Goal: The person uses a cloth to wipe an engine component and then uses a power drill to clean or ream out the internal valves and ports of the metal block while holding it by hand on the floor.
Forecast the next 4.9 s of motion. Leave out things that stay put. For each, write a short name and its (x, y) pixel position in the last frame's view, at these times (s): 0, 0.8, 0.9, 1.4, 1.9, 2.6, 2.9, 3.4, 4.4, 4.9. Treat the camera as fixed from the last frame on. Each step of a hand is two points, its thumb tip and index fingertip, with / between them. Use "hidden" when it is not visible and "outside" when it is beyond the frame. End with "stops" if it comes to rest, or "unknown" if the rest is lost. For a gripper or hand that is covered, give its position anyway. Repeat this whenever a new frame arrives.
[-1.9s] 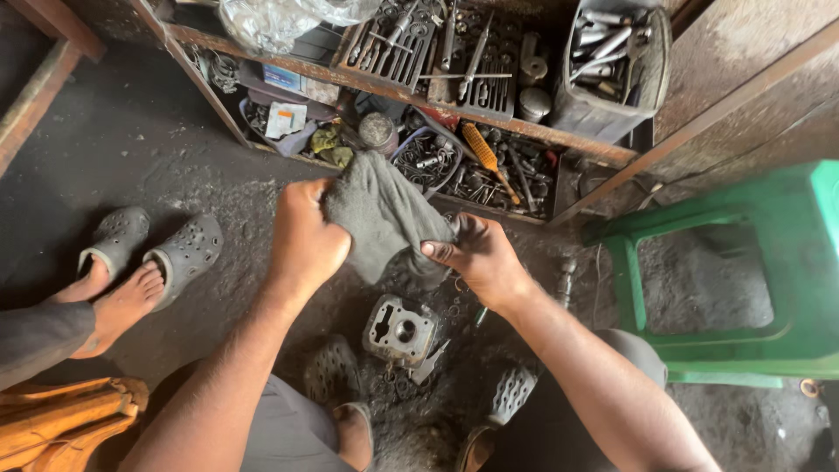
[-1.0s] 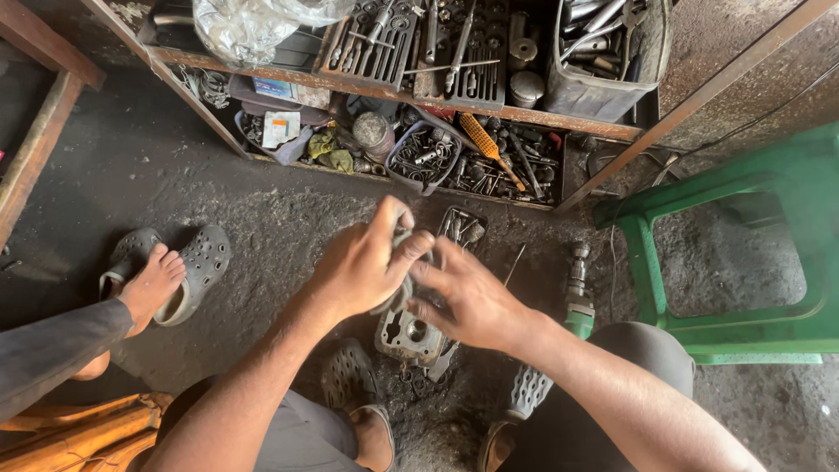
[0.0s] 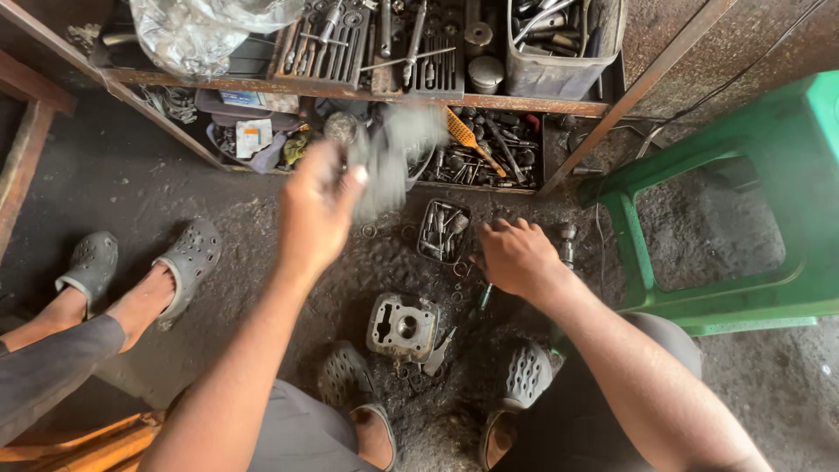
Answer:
grey cloth rag: (391, 155) hidden hidden hidden hidden hidden (417, 16) (417, 16) (417, 16) hidden
green power drill: (564, 334) (570, 309) (571, 314) (557, 304) (503, 313) (464, 345) (502, 335) (477, 347) (468, 322) (516, 389)
large round grinding bit: (568, 231) (567, 232) (568, 237) (571, 239) (460, 196) (383, 170) (439, 162) (400, 171) (363, 182) (469, 288)
left hand: (372, 177)/(349, 158) (359, 300)/(352, 251) (372, 297)/(368, 245) (379, 293)/(370, 249) (446, 180)/(423, 177) (447, 262)/(439, 254) (485, 275)/(475, 263) (468, 271)/(452, 261) (409, 198)/(408, 203) (475, 292)/(473, 302)
right hand: (474, 256)/(485, 232) (571, 353)/(568, 333) (572, 345)/(573, 312) (552, 330)/(554, 286) (554, 350)/(527, 290) (524, 362)/(513, 306) (549, 348)/(548, 300) (531, 355)/(520, 309) (549, 365)/(507, 289) (565, 447)/(535, 387)

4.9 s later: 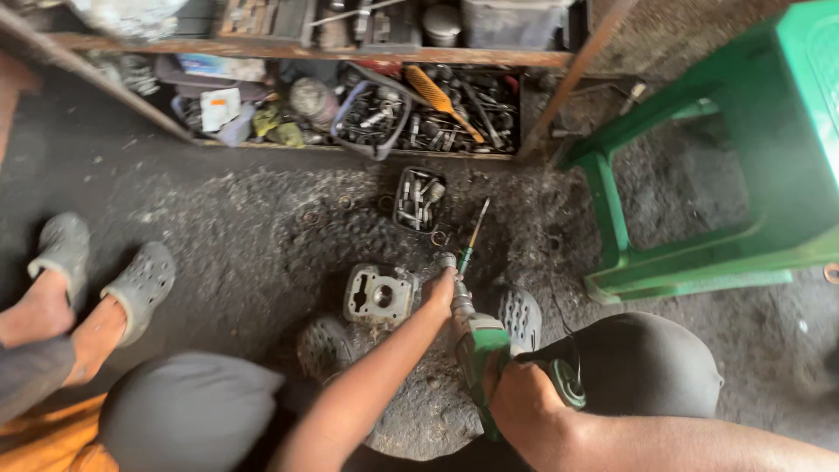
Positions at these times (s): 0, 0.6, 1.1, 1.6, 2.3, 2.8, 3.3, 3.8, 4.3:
green power drill: (485, 357) (519, 366) (513, 364) (497, 353) (493, 366) stops
large round grinding bit: (447, 261) (433, 212) (434, 221) stops
small grinding bit: hidden hidden hidden (450, 259) (458, 281) (456, 281) (458, 276) (469, 280) (475, 282)
left hand: (455, 265)/(456, 275) (436, 230)/(428, 228) (431, 231)/(421, 232) (451, 261)/(453, 264) (465, 291)/(468, 292) (466, 288)/(467, 290) (461, 290)/(466, 293) (470, 295)/(474, 298) (478, 298)/(484, 300)
right hand: (522, 411)/(495, 353) (542, 423)/(531, 365) (532, 424)/(522, 366) (530, 419)/(499, 359) (529, 419)/(501, 360) (527, 424)/(498, 359) (526, 430)/(497, 360) (531, 439)/(497, 369) (523, 431)/(491, 374)

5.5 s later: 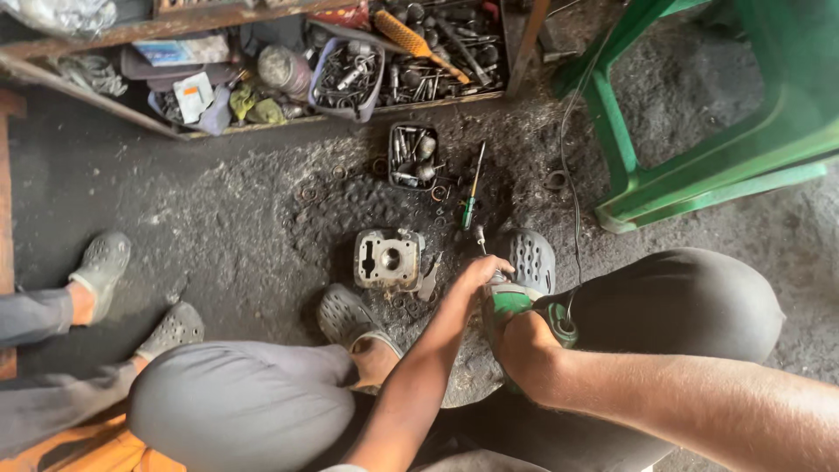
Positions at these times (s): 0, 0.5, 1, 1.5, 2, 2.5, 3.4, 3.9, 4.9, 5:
green power drill: (509, 309) (508, 309) (490, 332) (506, 369) (463, 286) (461, 319) (479, 283) (489, 278) (568, 246) (557, 255)
small grinding bit: (480, 236) (472, 234) (463, 256) hidden hidden hidden hidden hidden hidden hidden
left hand: (508, 266)/(510, 270) (505, 267)/(501, 270) (477, 280)/(459, 276) (337, 242)/(315, 232) (326, 260)/(313, 231) (339, 277)/(325, 258) (225, 160)/(160, 158) (376, 303)/(371, 283) (334, 319)/(336, 275) (337, 303)/(332, 271)
right hand: (536, 366)/(504, 334) (534, 365)/(497, 319) (539, 381)/(489, 338) (556, 387)/(482, 353) (490, 291)/(453, 251) (487, 328)/(443, 315) (496, 284)/(475, 247) (504, 286)/(489, 252) (500, 286)/(481, 272) (500, 294)/(480, 279)

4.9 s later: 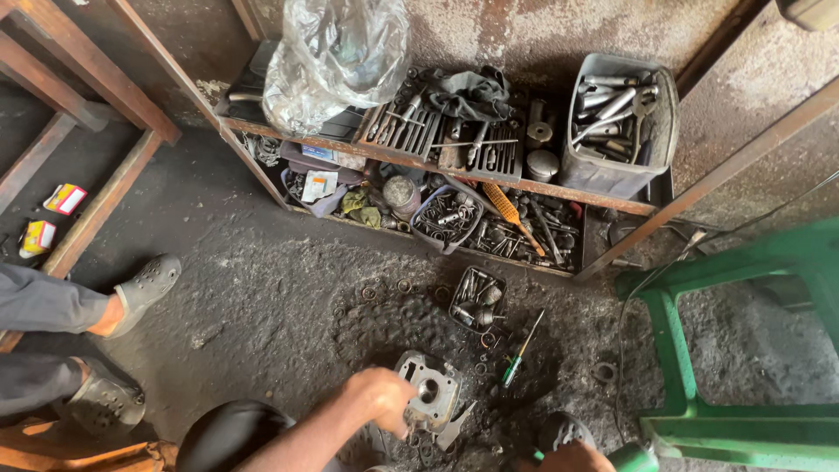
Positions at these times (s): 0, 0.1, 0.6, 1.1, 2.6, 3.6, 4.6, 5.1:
green power drill: (629, 459) (615, 463) outside outside outside (504, 446) (507, 446) (506, 425)
metal engine cylinder head: (427, 388) (427, 388) (427, 388) (427, 388) (419, 380) (430, 371) (434, 382) (429, 384)
left hand: (399, 441)/(408, 395) (403, 424)/(403, 389) (415, 399)/(413, 361) (399, 372)/(394, 341) (407, 377)/(399, 354) (445, 353)/(414, 331) (455, 356)/(406, 332) (445, 355)/(397, 342)
right hand: outside/(528, 450) outside/(525, 456) outside/(519, 445) outside/(526, 447) outside/(522, 470) outside/(518, 413) outside/(523, 421) (552, 461)/(525, 406)

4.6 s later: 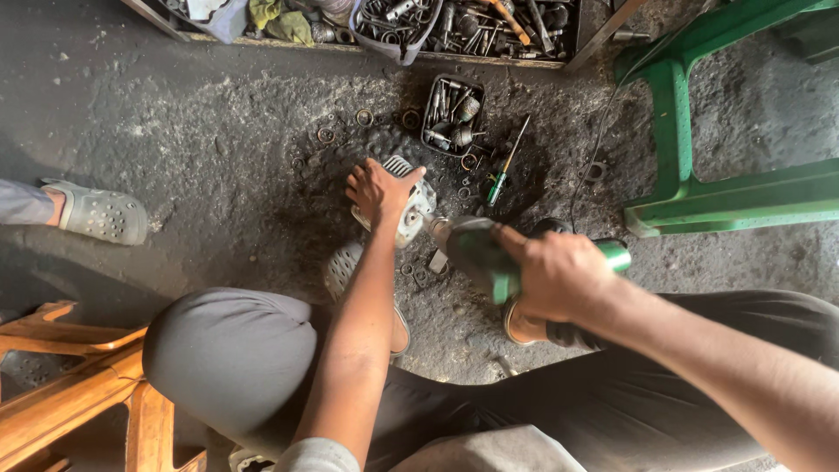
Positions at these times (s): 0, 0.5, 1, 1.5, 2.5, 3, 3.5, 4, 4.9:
green power drill: (485, 256) (483, 236) (483, 189) (495, 212) (501, 204) (498, 249) (490, 261) (507, 223) (481, 240)
small grinding bit: (426, 220) (418, 215) (419, 209) (421, 203) (414, 215) (414, 218) (411, 213) hidden hidden
metal engine cylinder head: (404, 205) (399, 208) (398, 204) (399, 205) (405, 200) (409, 203) (407, 202) (420, 196) (399, 197)
left hand: (422, 173)/(363, 158) (411, 175)/(355, 170) (406, 175)/(357, 177) (404, 173)/(356, 172) (426, 184)/(380, 160) (427, 177)/(370, 151) (425, 172)/(368, 149) (442, 161)/(391, 136) (409, 160)/(368, 145)
right hand: (538, 289)/(501, 228) (533, 261)/(503, 212) (539, 222)/(507, 174) (546, 233)/(511, 193) (544, 238)/(537, 217) (544, 281)/(518, 221) (541, 304)/(513, 229) (561, 248)/(524, 190) (542, 263)/(495, 196)

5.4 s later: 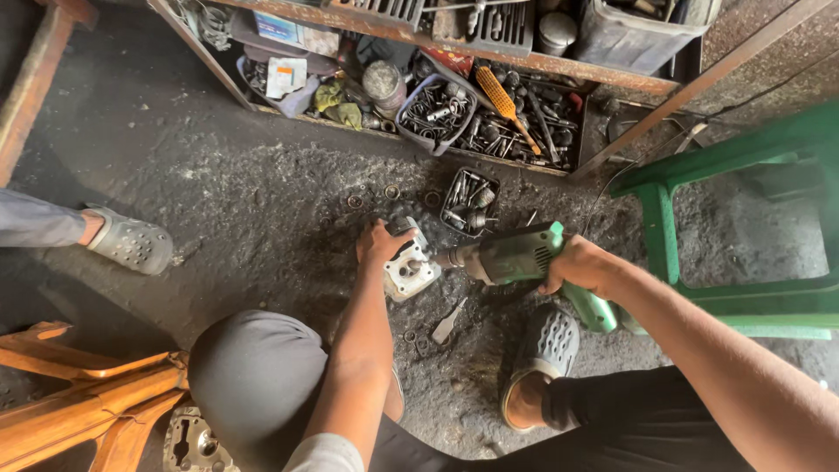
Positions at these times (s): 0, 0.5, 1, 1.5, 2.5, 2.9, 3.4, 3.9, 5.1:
green power drill: (516, 254) (509, 301) (513, 320) (498, 308) (498, 321) (482, 339) (504, 333) (490, 326) (498, 318)
small grinding bit: (416, 264) (422, 264) (421, 259) (426, 252) (431, 242) (421, 258) (419, 252) (427, 252) (441, 264)
left hand: (416, 234)/(379, 222) (413, 229)/(377, 234) (408, 227)/(377, 237) (414, 220)/(378, 229) (414, 213)/(378, 221) (429, 227)/(391, 212) (424, 222)/(390, 216) (419, 219)/(384, 220) (425, 225)/(378, 203)
right hand: (545, 289)/(553, 270) (557, 330)/(537, 278) (546, 325)/(507, 315) (548, 332)/(509, 281) (532, 379)/(513, 304) (524, 375)/(490, 332) (529, 358)/(487, 338) (540, 348)/(495, 302) (551, 375)/(522, 291)

